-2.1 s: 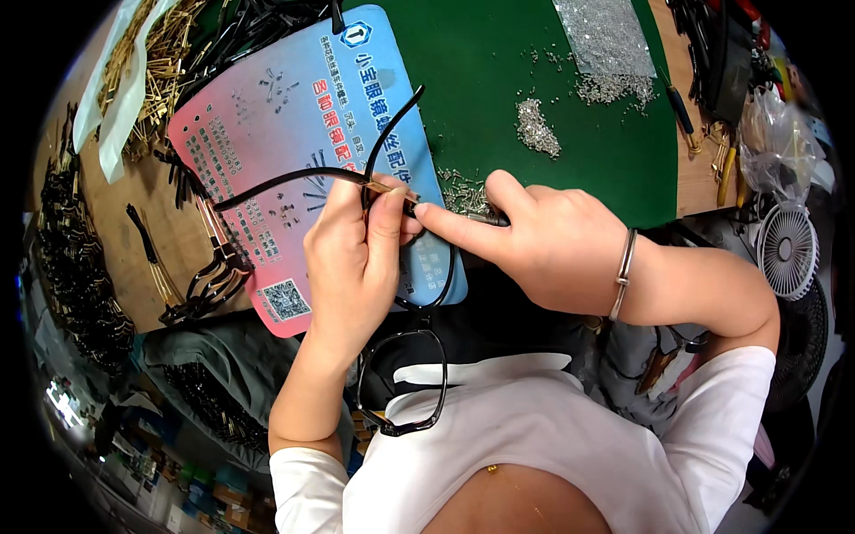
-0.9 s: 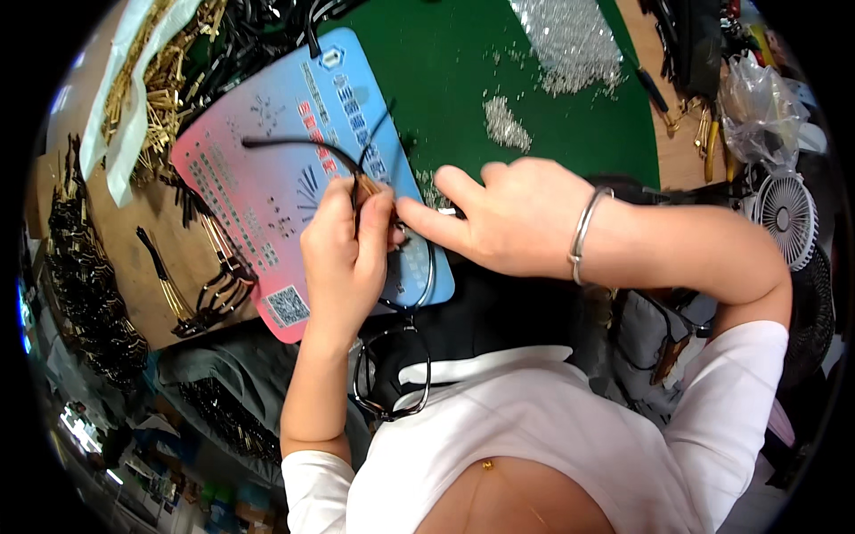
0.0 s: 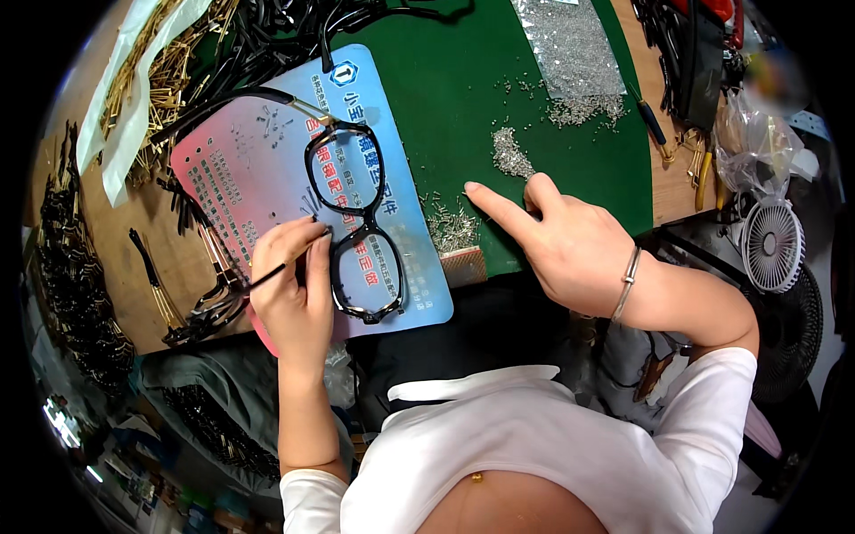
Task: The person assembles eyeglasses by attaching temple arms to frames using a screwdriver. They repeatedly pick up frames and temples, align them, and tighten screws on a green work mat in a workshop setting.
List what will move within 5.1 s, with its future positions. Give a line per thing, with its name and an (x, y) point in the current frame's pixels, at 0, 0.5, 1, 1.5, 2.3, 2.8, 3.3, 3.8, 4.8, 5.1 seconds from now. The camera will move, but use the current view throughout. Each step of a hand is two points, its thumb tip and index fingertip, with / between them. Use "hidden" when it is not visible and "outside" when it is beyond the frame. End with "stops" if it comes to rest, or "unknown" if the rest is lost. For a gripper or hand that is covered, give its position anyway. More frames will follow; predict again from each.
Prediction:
black eyeglass frame: (366, 218) (367, 216) (357, 187) (351, 183) (348, 186) (351, 191) (348, 193) (345, 195) (351, 190) (357, 192)
black and gold temple arm: (243, 92) (229, 129) (184, 139) (173, 131) (179, 146) (178, 161) (181, 151) (178, 169) (173, 130) (168, 138)
black and gold temple arm: (265, 278) (364, 406) (357, 380) (346, 383) (320, 363) (370, 396) (370, 393) (376, 393) (322, 353) (326, 361)
blue electric screwdriver: (534, 214) (523, 227) (517, 230) (513, 221) (464, 266) (413, 254) (415, 262) (412, 258) (444, 268) (452, 270)
left hand: (314, 240)/(313, 233) (392, 320)/(380, 313) (395, 291)/(384, 286) (396, 289)/(381, 285) (381, 294)/(371, 285) (397, 309)/(388, 303) (406, 317)/(399, 310) (404, 300)/(387, 309) (389, 297)/(373, 283) (386, 297)/(368, 291)
right hand: (543, 245)/(480, 191) (535, 251)/(478, 210) (528, 250)/(474, 215) (534, 241)/(461, 205) (500, 268)/(420, 226) (431, 267)/(376, 233) (425, 283)/(388, 248) (421, 279)/(384, 237) (451, 290)/(384, 252) (477, 301)/(404, 279)

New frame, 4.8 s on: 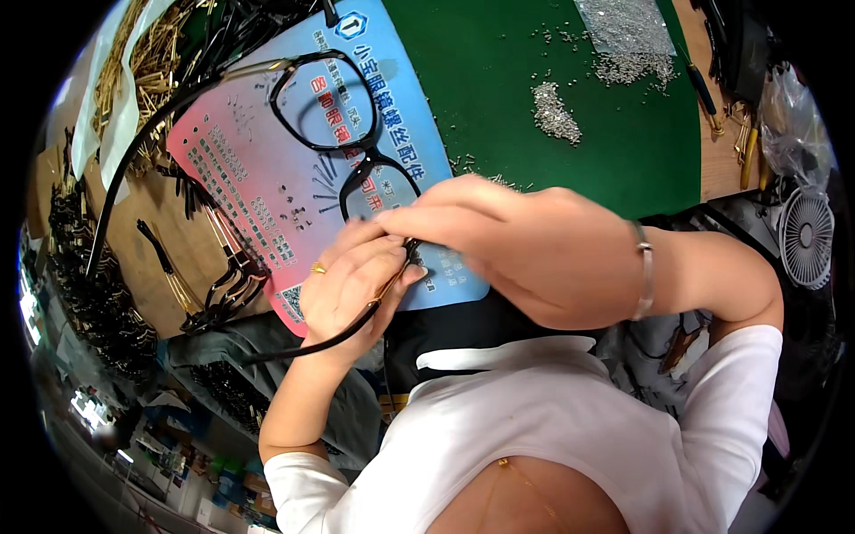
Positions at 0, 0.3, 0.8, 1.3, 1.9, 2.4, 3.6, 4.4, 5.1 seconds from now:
black eyeglass frame: (370, 151) (376, 152) (369, 151) (369, 153) (312, 225) (314, 402) hidden hidden hidden
black and gold temple arm: (154, 113) (153, 120) (149, 118) (147, 121) (133, 65) hidden hidden hidden hidden
black and gold temple arm: (345, 334) (350, 341) (338, 288) (347, 337) (170, 328) (194, 332) hidden hidden hidden
blue electric screwdriver: (479, 237) (488, 240) (470, 248) (451, 249) (489, 229) (527, 209) (565, 175) (604, 73) (560, 228)
left hand: (418, 268)/(399, 255) (414, 267)/(394, 263) (405, 262)/(389, 258) (406, 263)/(383, 267) (376, 338)/(314, 312) (340, 397)/(263, 358) (141, 115)/(138, 121) (205, 86)/(203, 86) (151, 39)/(175, 15)
right hand: (488, 263)/(410, 223) (515, 273)/(434, 250) (497, 276)/(424, 245) (484, 269)/(422, 244) (517, 260)/(473, 228) (538, 216)/(500, 181) (542, 186)/(526, 157) (422, 24)/(413, 10) (534, 246)/(530, 219)

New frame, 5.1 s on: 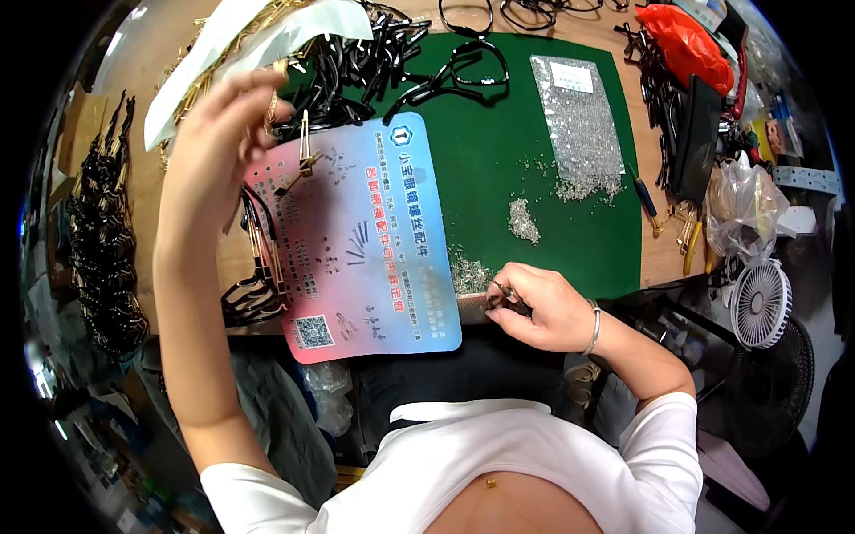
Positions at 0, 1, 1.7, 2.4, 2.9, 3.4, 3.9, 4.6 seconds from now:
blue electric screwdriver: (516, 303) (519, 312) (516, 310) (514, 256) (496, 285) (477, 315) (524, 355) (516, 364)
black and gold temple arm: (514, 307) (496, 289) (487, 280) (399, 245) (403, 252) (432, 263) stops
left hand: (271, 91)/(284, 77) (452, 327)/(467, 308) (453, 315)/(450, 279) (388, 280)/(394, 250) (386, 286)/(397, 258) (413, 293)/(420, 266) (410, 294)/(418, 264) (413, 285)/(421, 261)
right hand: (496, 315)/(494, 296) (480, 307)/(490, 288) (470, 294)/(479, 278) (508, 284)/(479, 226) (493, 287)/(469, 227) (490, 329)/(446, 291) (469, 328)/(442, 301) (462, 328)/(437, 299)

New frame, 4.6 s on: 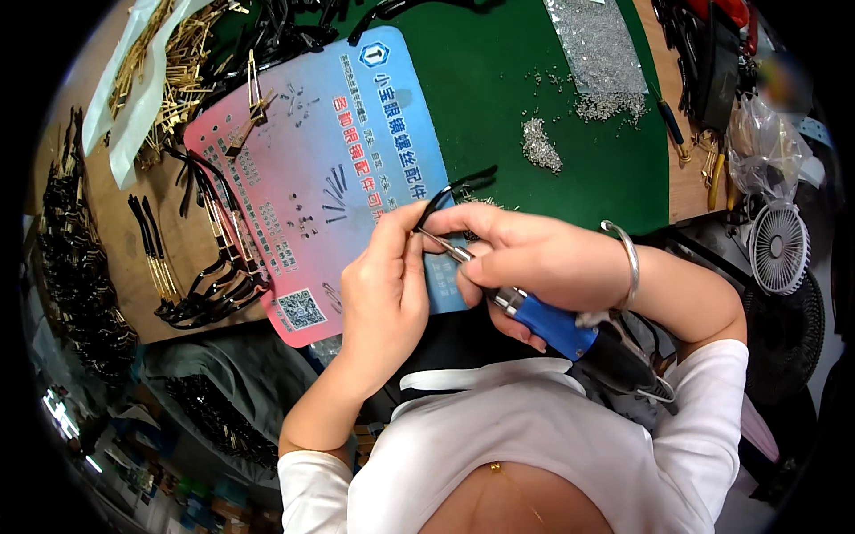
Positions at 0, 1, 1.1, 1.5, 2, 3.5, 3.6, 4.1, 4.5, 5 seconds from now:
blue electric screwdriver: (550, 324) (532, 219) (530, 224) (538, 222) (616, 275) (598, 260) (598, 260) (571, 261) (585, 196) (562, 214)
black and gold temple arm: (436, 200) (251, 75) (242, 60) (220, 17) (130, 35) (480, 248) (481, 248) (477, 228) (430, 200) (422, 203)
black and gold temple arm: hidden hidden hidden hidden hidden (557, 204) (557, 204) (530, 211) (449, 203) (446, 208)
left hand: (412, 235)/(419, 204) (232, 67)/(218, 65) (263, 78)/(244, 72) (203, 48)/(193, 47) (147, 64)/(160, 69) (499, 283)/(506, 255) (499, 282)/(505, 254) (492, 264)/(485, 218) (438, 244)/(439, 210) (436, 247)/(443, 216)
right hand: (483, 286)/(444, 249) (533, 234)/(499, 199) (532, 234)/(498, 200) (528, 231)/(497, 203) (551, 204)/(524, 193) (535, 231)/(549, 209) (535, 231)/(550, 209) (512, 239)/(519, 218) (603, 223)/(580, 161) (589, 219)/(560, 149)

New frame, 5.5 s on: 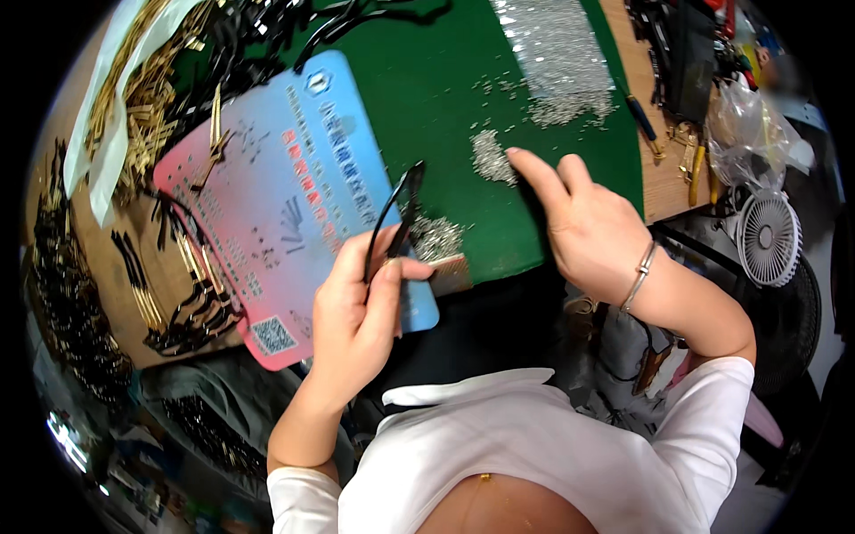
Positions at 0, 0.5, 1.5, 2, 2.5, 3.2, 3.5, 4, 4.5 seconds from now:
blue electric screwdriver: (498, 251) (467, 277) (494, 268) (502, 230) (552, 40) (477, 329) stops
black eyeglass frame: outside outside outside outside outside (433, 338) (434, 339) (424, 333) (426, 333)
black and gold temple arm: (377, 227) (396, 222) (356, 220) (300, 290) (343, 290) (263, 282) (273, 300) (281, 295) (331, 298)
black and gold temple arm: (405, 220) (421, 205) (389, 203) (319, 245) (371, 205) (317, 216) (303, 241) (316, 247) hidden
left hand: (389, 263)/(396, 230) (398, 259)/(404, 229) (378, 247)/(396, 226) (347, 233)/(341, 225) (374, 234)/(367, 223) (355, 258)/(360, 259) (355, 275)/(360, 270) (354, 269)/(355, 263) (355, 267)/(351, 263)
right hand: (563, 219)/(523, 156) (478, 298)/(441, 272) (496, 287)/(458, 243) (492, 236)/(471, 211) outside (465, 342)/(464, 327) (457, 349)/(456, 328) (455, 362)/(455, 333) (453, 361)/(450, 330)

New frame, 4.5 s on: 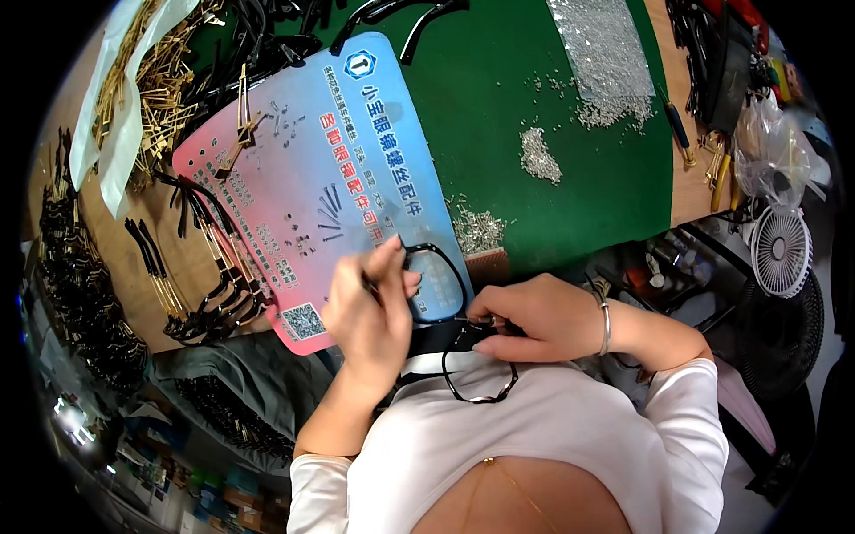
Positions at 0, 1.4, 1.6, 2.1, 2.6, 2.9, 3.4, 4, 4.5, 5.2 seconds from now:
blue electric screwdriver: (505, 326) hidden (522, 225) (500, 259) (486, 248) (495, 243) (552, 226) (533, 226) (539, 220) (464, 255)
black eyeglass frame: (462, 324) (450, 358) (449, 351) (423, 351) (430, 345) (426, 346) (419, 215) (419, 215) (379, 187) (399, 179)
black and gold temple arm: (371, 291) (334, 229) (343, 220) (371, 155) (380, 154) (361, 174) (290, 60) (290, 60) (200, 214) (219, 139)
black and gold temple arm: hidden (386, 195) (396, 193) (406, 176) (416, 158) (401, 183) (219, 216) (396, 398) (430, 373) (365, 371)
left hand: (390, 257)/(387, 252) (418, 248)/(419, 247) (419, 239)/(421, 238) (425, 225)/(420, 237) (427, 225)/(418, 233) (418, 225)/(421, 224) (254, 248)/(260, 198) (429, 330)/(431, 326) (441, 297)/(442, 284) (416, 291)/(405, 287)
right hand: (484, 350)/(481, 320) (534, 250)/(483, 201) (535, 251)/(474, 206) (517, 272)/(458, 255) (506, 268)/(455, 235) (508, 267)/(458, 230) (577, 247)/(533, 195) (548, 253)/(486, 213) (540, 247)/(493, 195) (475, 269)/(412, 219)

